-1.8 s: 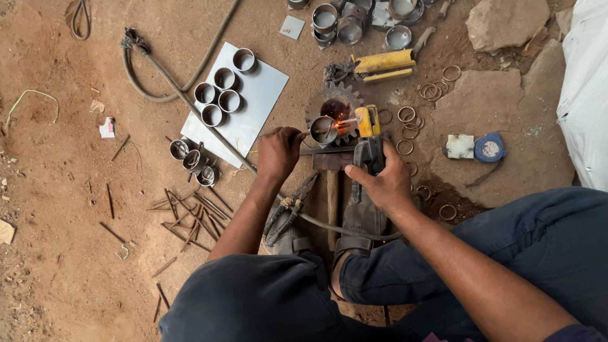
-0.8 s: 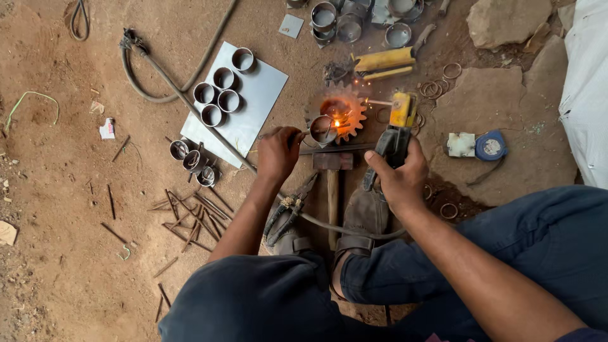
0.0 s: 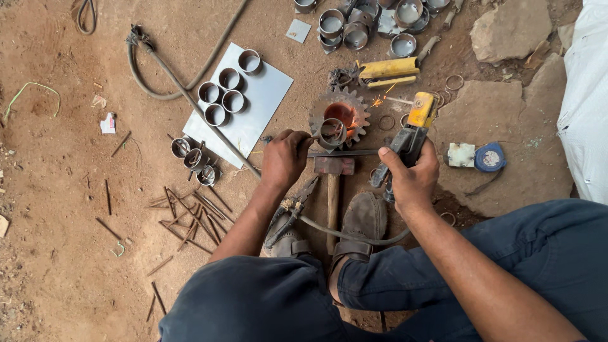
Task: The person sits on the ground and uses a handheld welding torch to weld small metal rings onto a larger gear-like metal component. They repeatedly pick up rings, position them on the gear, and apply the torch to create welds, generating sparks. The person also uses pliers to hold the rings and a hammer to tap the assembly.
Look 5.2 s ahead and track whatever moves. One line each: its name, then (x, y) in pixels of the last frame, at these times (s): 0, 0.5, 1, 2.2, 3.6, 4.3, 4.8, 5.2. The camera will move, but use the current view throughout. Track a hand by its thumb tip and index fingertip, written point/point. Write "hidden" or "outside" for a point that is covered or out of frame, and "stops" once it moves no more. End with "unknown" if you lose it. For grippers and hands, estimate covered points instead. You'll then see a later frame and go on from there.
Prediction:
yellow and black welding electrode holder: (410, 136) (426, 134) (418, 137) (413, 138) (330, 169) stops
steel ring with cross pin: (332, 133) (314, 134) (318, 160) (323, 119) (332, 118) stops
left hand: (310, 140)/(307, 138) (291, 144)/(294, 142) (285, 163)/(293, 157) (306, 143)/(306, 140) (340, 196)/(350, 193) (336, 200)/(345, 191) (343, 197)/(351, 192) (341, 196)/(351, 192)
right hand: (383, 150)/(400, 143) (400, 143)/(416, 135) (393, 144)/(408, 140) (387, 152)/(404, 142) (331, 189)/(332, 154) stops

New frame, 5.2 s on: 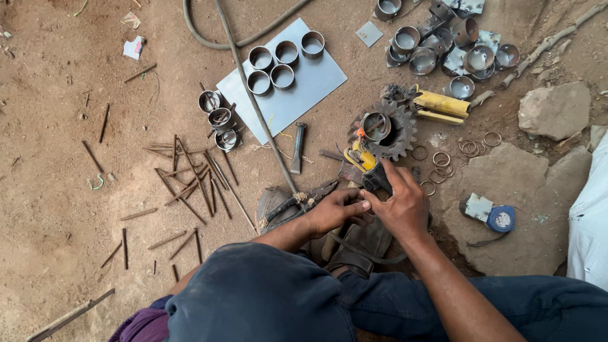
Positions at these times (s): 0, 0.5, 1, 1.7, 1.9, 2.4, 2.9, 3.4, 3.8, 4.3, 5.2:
yellow and black welding electrode holder: (373, 174) (373, 173) (369, 172) (368, 176) (370, 175) (373, 176) (410, 169) (468, 166) (459, 171) (445, 193) (445, 193)
left hand: (367, 203)/(372, 202) (367, 202)/(373, 202) (366, 203)/(373, 203) (367, 205)/(371, 203) (369, 206)/(374, 204) (369, 206)/(375, 202) (368, 205)/(374, 197) (343, 204)/(347, 203) (251, 199)/(263, 210) (142, 270)/(130, 256) (290, 291)/(291, 228)
right hand: (363, 192)/(383, 159) (363, 191)/(384, 159) (363, 192)/(385, 160) (366, 193)/(379, 162) (367, 193)/(381, 162) (367, 194)/(382, 163) (390, 184)/(422, 160) (454, 181)/(479, 165) (450, 187)/(467, 174) (481, 119)/(500, 90) (427, 154)/(432, 132)

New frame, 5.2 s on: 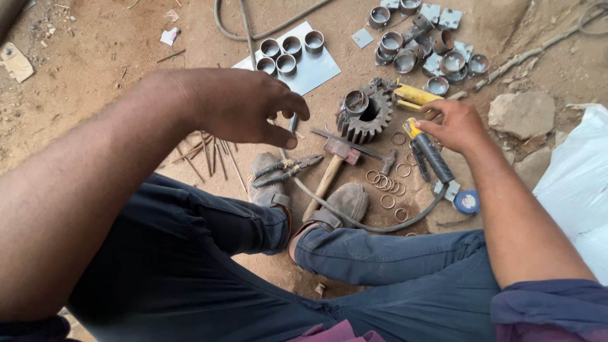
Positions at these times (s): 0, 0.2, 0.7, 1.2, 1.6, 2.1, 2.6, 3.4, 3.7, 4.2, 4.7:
small hammer with thin metal handle: (361, 149) (361, 149) (361, 149) (361, 149) (361, 149) (361, 149) (361, 149) (358, 153) (363, 154) (397, 156) (384, 145)
left hand: (293, 144)/(300, 114) (295, 134)/(300, 105) (296, 138)/(305, 104) (306, 140)/(315, 108) (302, 140)/(311, 107) (308, 136)/(315, 101) (308, 132)/(315, 97) (299, 131)/(305, 96) (297, 116)/(300, 83) (293, 108)/(294, 75) (289, 112)/(290, 80)
right hand: (419, 127)/(425, 111) (415, 127)/(421, 112) (363, 128)/(379, 90) (367, 126)/(374, 91) (372, 116)/(378, 84) (400, 107)/(410, 122) (394, 158)/(397, 151) (380, 163)/(377, 159) (384, 174)/(385, 156) (422, 178)/(412, 152) (398, 165)/(391, 144)

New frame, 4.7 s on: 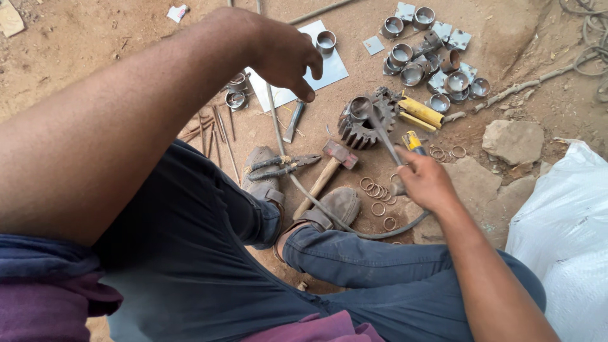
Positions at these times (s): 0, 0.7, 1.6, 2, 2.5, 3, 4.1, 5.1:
black-handled pliers: (287, 164) (287, 164) (287, 164) (287, 164) (298, 164) (298, 165) (314, 106) (368, 139)
small hammer with thin metal handle: (390, 149) (393, 144) (404, 155) (408, 164) (406, 179) (390, 193) (382, 209) (374, 217)
left hand: (310, 102)/(312, 71) (310, 87)/(324, 71) (319, 97)/(343, 93) (321, 129)/(326, 105) (291, 180)/(290, 154) (277, 177)/(288, 165) (298, 141)/(300, 134) (346, 169)/(351, 159)
right hand: (401, 170)/(396, 149) (406, 169)/(401, 150) (419, 179)/(416, 164) (426, 199)/(417, 169) (424, 229)/(421, 211) (391, 229)/(401, 221) (392, 233)/(397, 227) (383, 221)/(390, 213)

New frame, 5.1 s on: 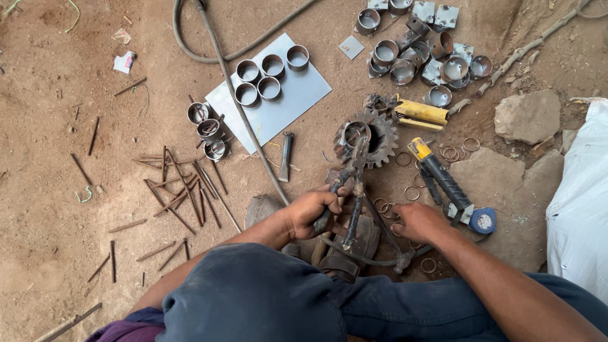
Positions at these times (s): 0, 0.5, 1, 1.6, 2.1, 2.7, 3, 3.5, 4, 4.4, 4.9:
steel ring with cross pin: (356, 134) (355, 137) (349, 142) (241, 138) (237, 141) (340, 145) (342, 143) (336, 143) (335, 138) stops
black-handled pliers: (353, 172) (349, 175) (324, 176) (221, 174) (221, 176) (318, 174) stops
short steel chisel: (286, 157) (286, 157) (286, 157) (286, 157) (285, 158) (384, 143) (371, 140) (347, 146) (354, 128) (350, 136) (361, 137)
left hand: (338, 209)/(341, 195) (348, 189)/(358, 194) (320, 213)/(317, 208) (222, 225)/(221, 204) (221, 231)/(221, 208) (308, 211)/(311, 194) (314, 205)/(315, 194) (313, 207)/(316, 192) (309, 208)/(311, 190) (312, 206)/(314, 187) (316, 205)/(316, 193)
right hand: (392, 231)/(397, 218) (392, 231)/(395, 217) (393, 225)/(396, 207) (292, 175)/(303, 172) (282, 155)/(294, 130) (377, 145)/(390, 127) (369, 142)/(381, 127) (347, 150)/(353, 135) (359, 136)/(368, 127) (350, 142)/(356, 132) (359, 141)/(367, 131)

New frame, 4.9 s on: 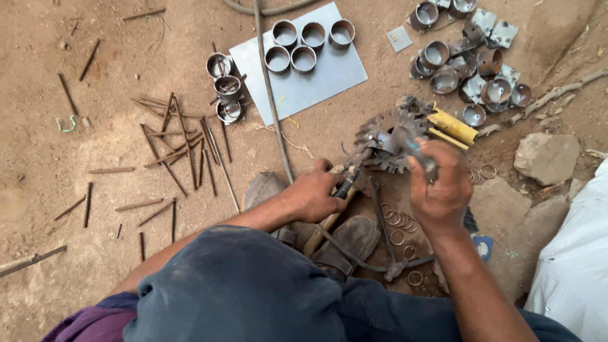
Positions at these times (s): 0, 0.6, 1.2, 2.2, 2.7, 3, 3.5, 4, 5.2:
steel ring with cross pin: (386, 143) (386, 147) (382, 149) (385, 128) (291, 81) (236, 55) (221, 61) (299, 71) (368, 151)
black-handled pliers: (351, 173) (351, 173) (349, 174) (344, 167) (278, 135) (247, 107) (237, 107) (290, 150) (331, 185)
short steel chisel: (416, 152) (404, 153) (405, 156) (404, 212) (389, 207) (379, 216) (379, 216) hidden hidden
left hand: (339, 205)/(340, 191) (339, 209)/(339, 189) (332, 210)/(332, 194) (321, 208)/(333, 191) (277, 161)/(287, 148) (245, 136)/(247, 127) (238, 134)/(254, 112) (269, 195)/(268, 192) (316, 202)/(317, 201)
right hand: (411, 155)/(426, 148) (402, 156)/(412, 147) (404, 164)/(417, 155) (412, 219)/(414, 207) (395, 215)/(403, 202) (386, 210)/(398, 195) (380, 210)/(392, 200) (387, 212)/(396, 203) (383, 220)/(383, 206)

